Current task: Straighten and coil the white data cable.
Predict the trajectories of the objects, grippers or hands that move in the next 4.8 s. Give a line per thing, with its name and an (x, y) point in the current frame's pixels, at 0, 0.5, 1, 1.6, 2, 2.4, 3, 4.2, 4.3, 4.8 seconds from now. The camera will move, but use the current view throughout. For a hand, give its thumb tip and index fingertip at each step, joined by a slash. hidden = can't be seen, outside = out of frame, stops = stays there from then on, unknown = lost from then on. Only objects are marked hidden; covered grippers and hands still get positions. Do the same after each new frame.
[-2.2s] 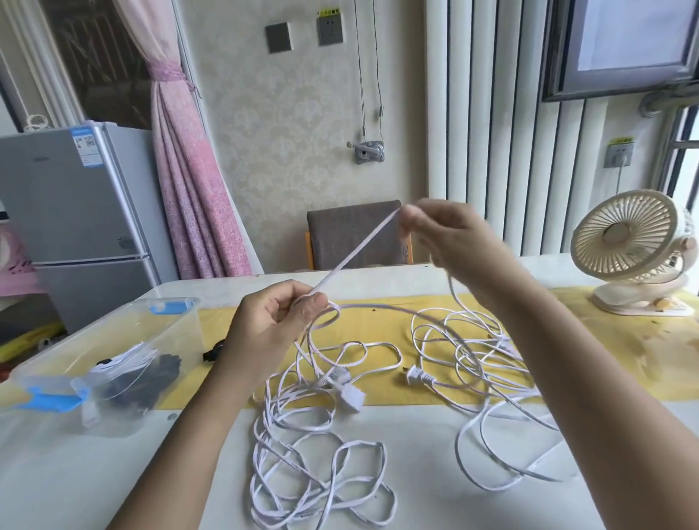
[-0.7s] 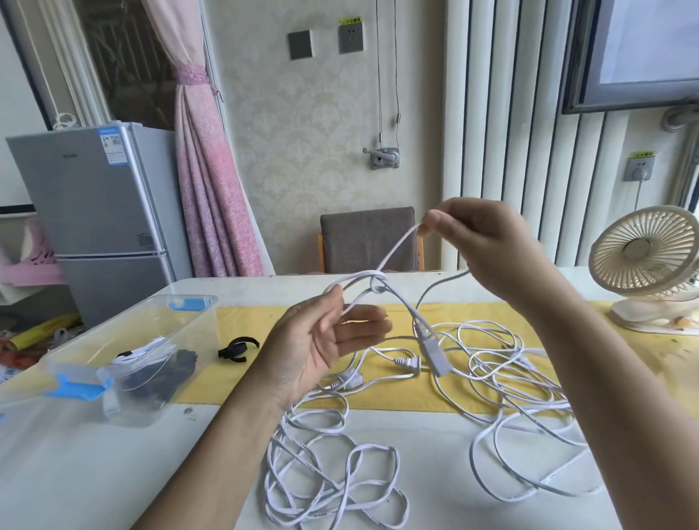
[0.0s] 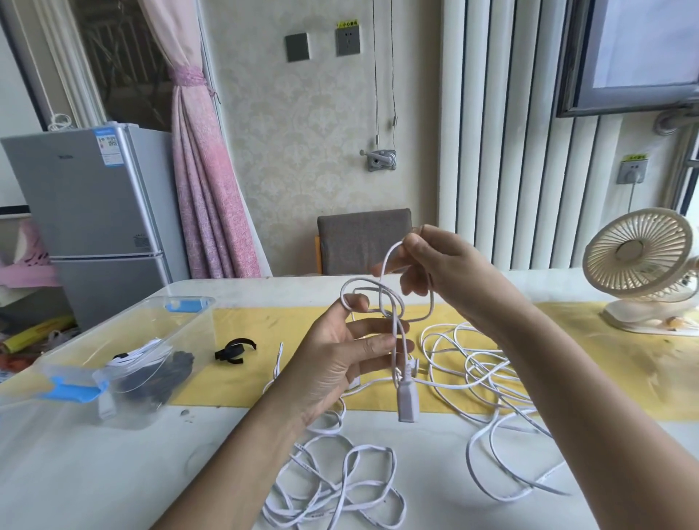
white extension cable: (448, 344) (454, 358) (472, 361) (491, 364) (470, 370) (452, 374) (448, 364) (435, 380) (436, 379) (475, 369)
white extension cable: (328, 459) (317, 454) (319, 451) (324, 447) (325, 456) (324, 464) (324, 465) (323, 454) (324, 453) (316, 438)
left hand: (397, 346)/(368, 314) (370, 327)/(337, 312) (354, 310)/(325, 309) (355, 318)/(333, 313) (364, 315)/(336, 308) (360, 305)/(337, 304) (374, 327)/(362, 322) (336, 303)/(337, 294) (346, 305)/(333, 298) (306, 293)/(317, 290)
right hand: (407, 237)/(400, 261) (381, 313)/(382, 315) (424, 250)/(426, 259) (459, 285)/(445, 279) (384, 303)/(388, 311) (355, 325)/(370, 336) (376, 280)/(384, 285) (354, 294)/(348, 286) (354, 307)/(349, 298) (387, 297)/(387, 289)

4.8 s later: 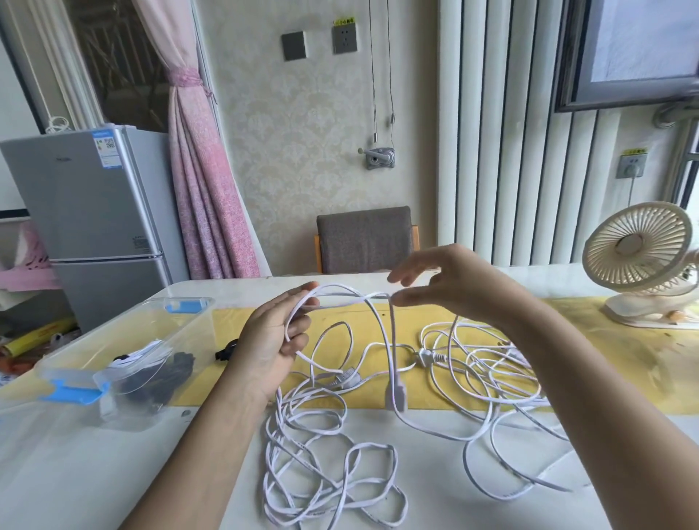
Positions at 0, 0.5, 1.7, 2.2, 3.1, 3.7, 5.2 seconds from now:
white extension cable: (475, 366) (513, 371) (521, 372) (516, 384) (487, 396) (482, 383) (506, 367)
white extension cable: (317, 437) (323, 442) (323, 444) (323, 445) (328, 478) stops
left hand: (306, 292)/(317, 289) (248, 290)/(234, 329) (308, 316)/(310, 313) (283, 306)/(297, 324) (347, 302)/(352, 335) (392, 371)/(424, 386) (312, 296)/(311, 272)
right hand: (387, 295)/(386, 287) (556, 218)/(557, 230) (583, 194)/(563, 211) (541, 295)/(526, 286) (390, 354)/(397, 350) (394, 272)/(390, 271) (350, 381)/(342, 380)

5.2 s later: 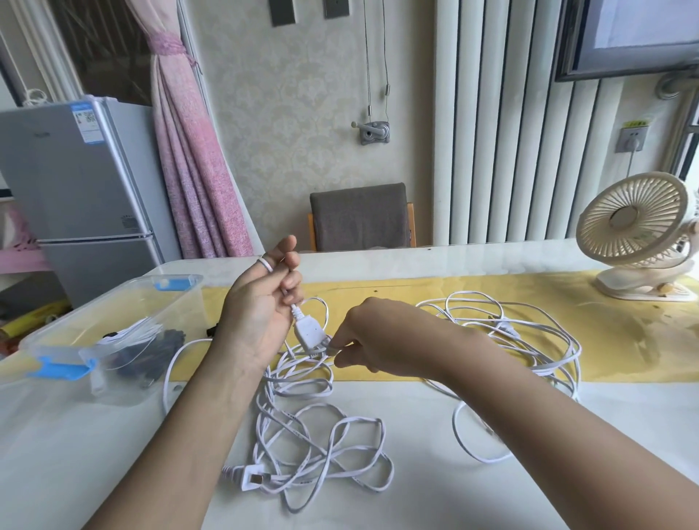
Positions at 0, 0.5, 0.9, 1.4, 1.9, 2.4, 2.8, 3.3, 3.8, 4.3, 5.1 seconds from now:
white extension cable: (491, 339) (500, 344) (496, 336) (477, 352) (477, 351) (483, 338) (488, 342) (468, 367) (464, 354) (481, 342) (477, 391)
left hand: (298, 271)/(296, 246) (274, 250)/(302, 256) (341, 285)/(352, 307) (356, 286)/(361, 348) unknown
right hand: (336, 354)/(329, 354) (319, 357)/(324, 363) (323, 374)/(331, 376) (384, 260)/(388, 263) (443, 253)/(433, 259) (361, 343)/(350, 340) (322, 350)/(318, 351) (343, 299)/(339, 296) (395, 240)/(392, 245) (342, 318)/(338, 315) (334, 318)/(333, 321)

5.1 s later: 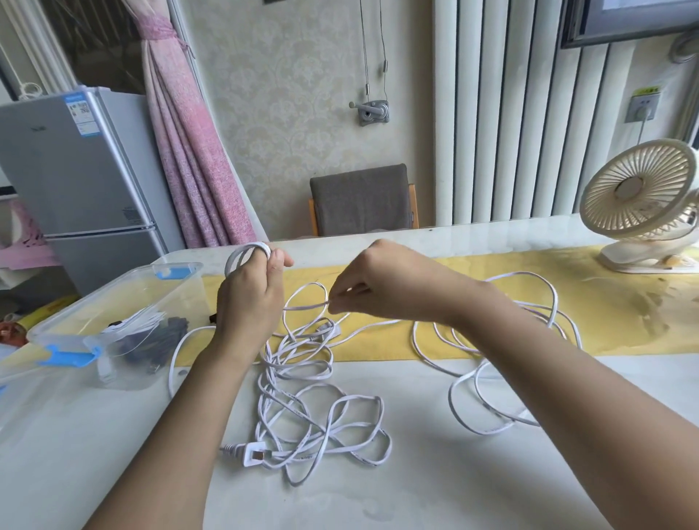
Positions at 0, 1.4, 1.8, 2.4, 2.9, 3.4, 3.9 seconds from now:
white extension cable: (475, 366) (463, 338) (453, 352) (476, 370) (477, 340) (485, 325) (454, 327)
right hand: (331, 299)/(330, 301) (392, 285)/(386, 296) (388, 325)/(389, 342) (339, 341)/(343, 354) (377, 277)/(371, 280) (447, 196)/(451, 204) (416, 236)/(416, 240)

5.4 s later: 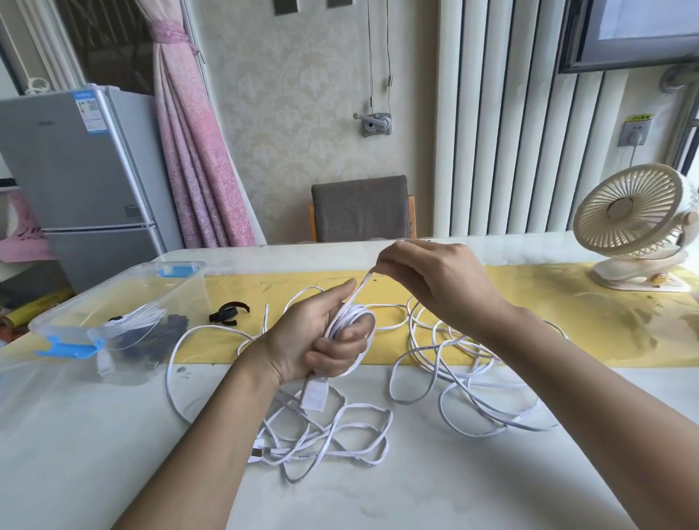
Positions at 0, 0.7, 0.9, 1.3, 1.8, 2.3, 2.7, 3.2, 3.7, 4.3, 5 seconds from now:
white extension cable: (437, 350) (444, 371) (440, 387) (441, 376) (456, 341) (454, 344) (449, 389) (453, 378) (371, 333) (296, 284) (332, 343)
left hand: (366, 285)/(354, 334) (279, 254)/(282, 249) (274, 251)/(285, 257) (336, 298)/(329, 322) (369, 316)/(320, 356) (275, 261)/(258, 267) (262, 240)/(275, 258) (378, 298)/(363, 346) (378, 283)/(341, 330) (277, 262)/(266, 260) (335, 283)/(333, 320)
right hand: (380, 261)/(382, 261) (381, 304)/(368, 295) (354, 330)/(338, 319) (355, 339)/(346, 340) (425, 282)/(422, 274) (396, 288)/(384, 305) (353, 344)/(365, 350) (389, 292)/(370, 300) (426, 262)/(397, 267) (388, 298)/(410, 301) (351, 341)/(358, 348)

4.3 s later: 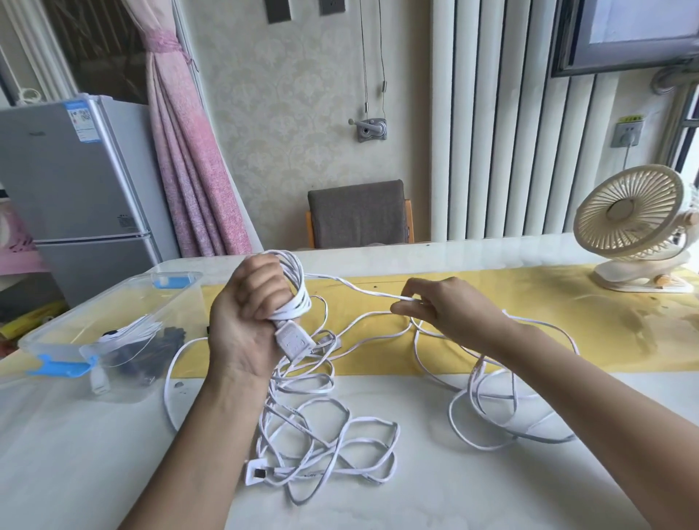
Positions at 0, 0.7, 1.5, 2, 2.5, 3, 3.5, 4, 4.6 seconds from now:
white extension cable: (297, 295) (335, 355) (360, 327) (304, 306) (303, 296) (351, 340) (318, 307) (292, 313) (314, 293)
left hand: (278, 273)/(266, 272) (336, 293)/(335, 332) (354, 276)/(331, 313) (262, 253)/(272, 261) (314, 289)/(305, 319) (368, 306)/(346, 364) (299, 259)/(285, 286) (245, 255)/(265, 267) (340, 286)/(333, 323)
right hand: (392, 307)/(414, 309) (356, 354)/(363, 361) (438, 276)/(425, 279) (401, 336)/(387, 343) (371, 371)/(367, 375) (414, 247)/(432, 253) (403, 270)/(399, 278) (353, 361)/(360, 367) (367, 363)/(361, 370)

